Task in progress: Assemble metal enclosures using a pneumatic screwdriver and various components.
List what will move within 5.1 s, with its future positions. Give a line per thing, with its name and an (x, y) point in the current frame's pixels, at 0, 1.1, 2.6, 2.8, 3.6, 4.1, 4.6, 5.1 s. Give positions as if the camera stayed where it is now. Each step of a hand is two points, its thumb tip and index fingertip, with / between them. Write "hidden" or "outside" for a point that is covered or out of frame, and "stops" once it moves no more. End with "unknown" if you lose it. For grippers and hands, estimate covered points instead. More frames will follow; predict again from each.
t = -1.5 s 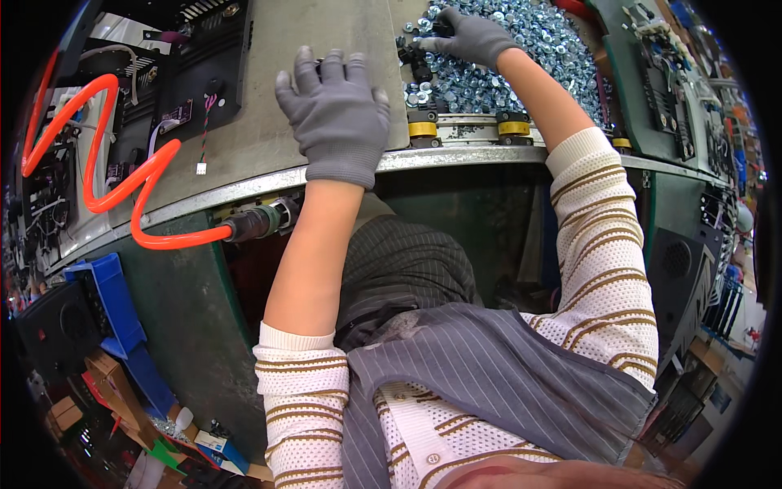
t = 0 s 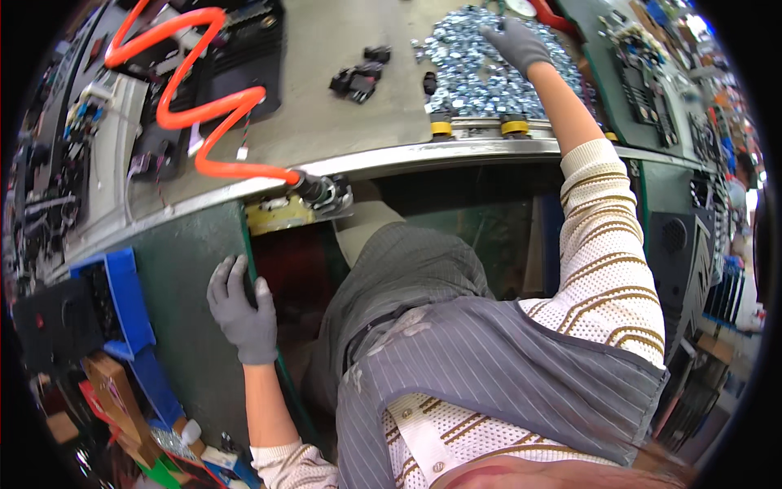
pink strap with metal terminals: hidden hidden (113, 392) (112, 378) (133, 355) (471, 150) (533, 57) (563, 79)
pink strap with metal terminals: hidden hidden hidden (113, 379) (137, 365) (470, 183) (531, 64) hidden
silver flange bolt: hidden hidden hidden hidden hidden (554, 149) (558, 113) (559, 84)
left hand: (258, 283)/(241, 261) (259, 285)/(242, 262) (121, 407)/(117, 406) (118, 382)/(119, 391) (150, 381)/(145, 362) (450, 184)/(446, 169) (537, 49)/(522, 38) (597, 71)/(587, 59)
right hand: (489, 32)/(505, 21) (557, 93)/(565, 83) (467, 64)/(462, 47) (468, 62)/(464, 47) (461, 67)/(454, 55) (557, 121)/(537, 117) (610, 120)/(595, 98) (570, 87)/(562, 72)

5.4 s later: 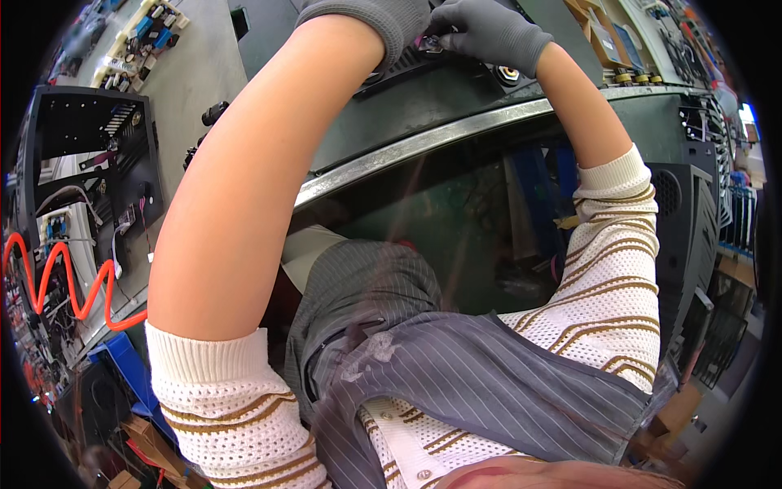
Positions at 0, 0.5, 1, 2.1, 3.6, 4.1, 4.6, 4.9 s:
pink strap with metal terminals: (419, 43) (412, 35) hidden hidden (431, 13) (410, 51) stops
pink strap with metal terminals: hidden hidden (362, 140) (427, 50) (394, 140) (378, 163) (332, 120) (446, 109)
silver flange bolt: (433, 44) (415, 39) hidden hidden (424, 43) (400, 89) stops
silver flange bolt: hidden hidden hidden hidden hidden hidden (549, 63) (534, 79)
left hand: (422, 0)/outside outside (353, 107)/(347, 97) outside (383, 99)/(378, 77) (371, 121)/(365, 96) (299, 144)/(307, 121) (415, 111)/(409, 92)
right hand: (444, 44)/(437, 37) (441, 42)/(449, 31) (426, 40)/(449, 32) (437, 30)/(438, 24) (441, 42)/(455, 32) (547, 54)/(548, 58) (556, 57)/(538, 45) (562, 89)/(552, 73)

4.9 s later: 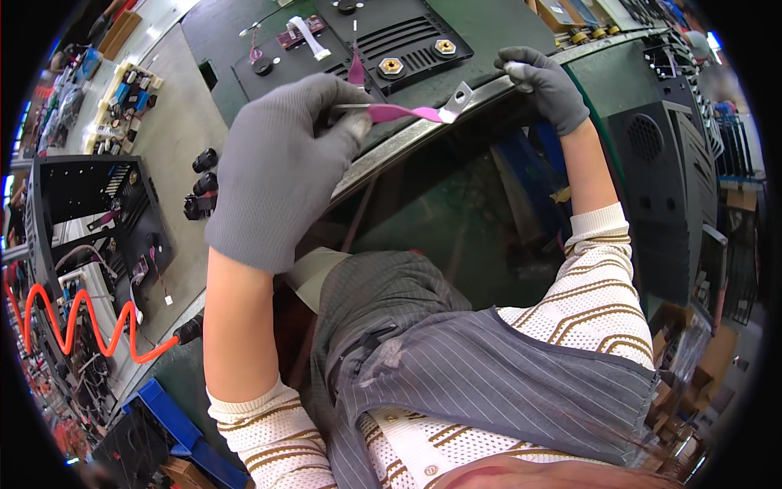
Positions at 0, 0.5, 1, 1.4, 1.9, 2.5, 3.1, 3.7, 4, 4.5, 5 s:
pink strap with metal terminals: (393, 112) (415, 110) (447, 33) (440, 26) (435, 21) (444, 10) stops
silver flange bolt: (481, 64) (438, 119) hidden hidden hidden (450, 33) (457, 35) stops
left hand: (363, 121)/(357, 106) (408, 82)/(388, 76) (444, 13)/(440, 13) (418, 21)/(412, 19) (360, 285)/(363, 265) (203, 357)/(187, 345) stops
right hand: (514, 64)/(501, 51) (460, 120)/(440, 98) (472, 51)/(457, 34) (453, 39)/(441, 29) (446, 39)/(456, 29) (441, 28)/(472, 32) (452, 23)/(475, 44) (462, 31)/(462, 24) (452, 30)/(454, 21) (452, 21)/(483, 24) (446, 28)/(471, 31)

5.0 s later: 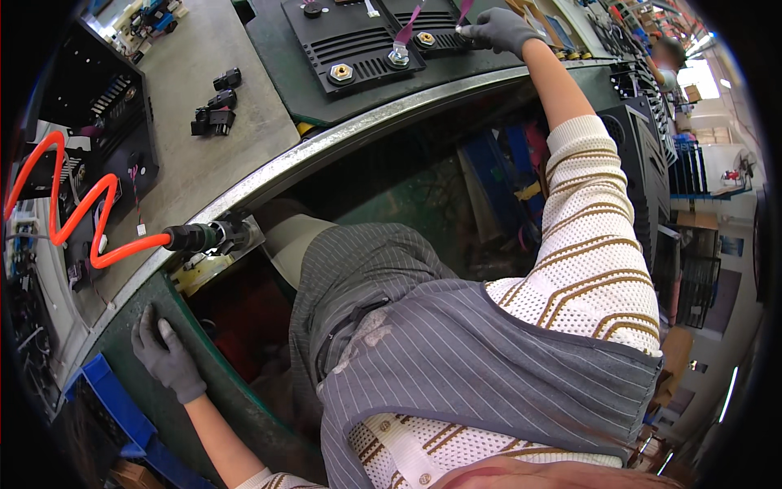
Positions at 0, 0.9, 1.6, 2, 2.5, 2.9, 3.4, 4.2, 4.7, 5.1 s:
dark bent metal enclosure panel: hidden hidden (636, 156) (636, 156) (624, 138) (620, 126) (614, 105) (588, 46) (371, 170) (249, 439)
right hand: (463, 27)/(479, 35) (464, 26)/(466, 34) (564, 53)/(573, 58) (619, 114)/(637, 110) (620, 109)/(633, 113) (608, 105)/(617, 95) (589, 73)/(600, 58) (581, 41)/(598, 25) (553, 333)/(574, 286) (354, 389)/(291, 351)

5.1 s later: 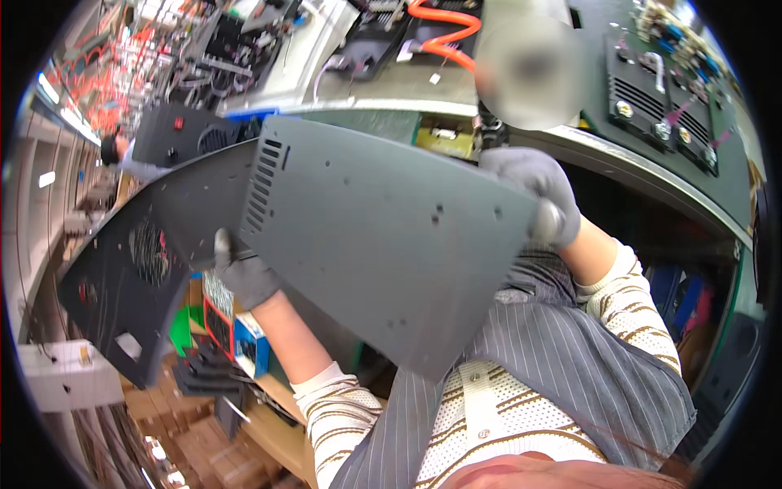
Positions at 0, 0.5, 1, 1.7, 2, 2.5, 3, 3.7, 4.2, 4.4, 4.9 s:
dark bent metal enclosure panel: (385, 238) (350, 169) (324, 189) (332, 187) stops
dark bent metal enclosure panel: (159, 244) (331, 261) (334, 249) stops
round black rubber foot: hidden hidden hidden hidden hidden hidden hidden hidden (303, 207) (338, 205) (338, 205)
left hand: (224, 235)/(232, 214) (334, 295)/(327, 273) (394, 308)/(367, 274) (379, 296)/(374, 270) (379, 295)/(375, 269) (397, 304)/(373, 268) (380, 311)/(353, 272) (351, 191)/(311, 163) (332, 225)/(309, 207) (325, 220)/(318, 208) (342, 206)/(332, 195)
right hand: (537, 248)/(501, 210) (409, 117)/(417, 128) (359, 161)/(350, 133) (265, 148)/(258, 121) (271, 145)/(263, 136) (265, 141)/(259, 136) (330, 193)/(315, 201) (347, 175)/(327, 145) (365, 165)/(353, 155) (349, 156)/(341, 147) (260, 147)/(247, 132)

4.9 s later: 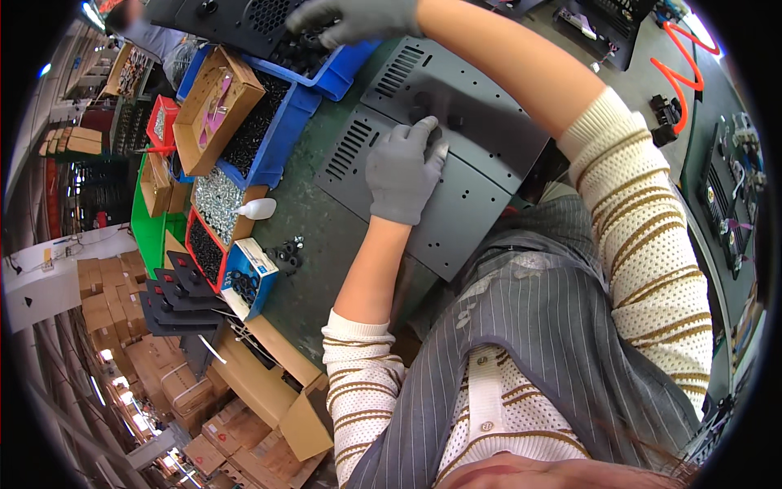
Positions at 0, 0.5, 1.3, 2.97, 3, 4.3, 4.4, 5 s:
round black rubber foot: (424, 99) (409, 123) (406, 118) (406, 118) (406, 118) hidden hidden hidden
round black rubber foot: (446, 83) (429, 82) (435, 75) (435, 75) (435, 75) hidden hidden hidden
black rubber foot with screw: hidden hidden hidden (355, 262) (352, 260) (338, 172) stops
pneumatic screwdriver: hidden hidden hidden (707, 143) (703, 132) (291, 160) (295, 162) (287, 172)
left hand: (446, 144)/(436, 125) (434, 122)/(411, 112) (361, 190)/(357, 172) (362, 269)/(343, 252) (362, 267)/(344, 251) (347, 175)/(334, 161) stops
right hand: (361, 30)/(343, 6) (443, 85)/(433, 69) (479, 86)/(474, 72) (741, 141)/(714, 71) unknown

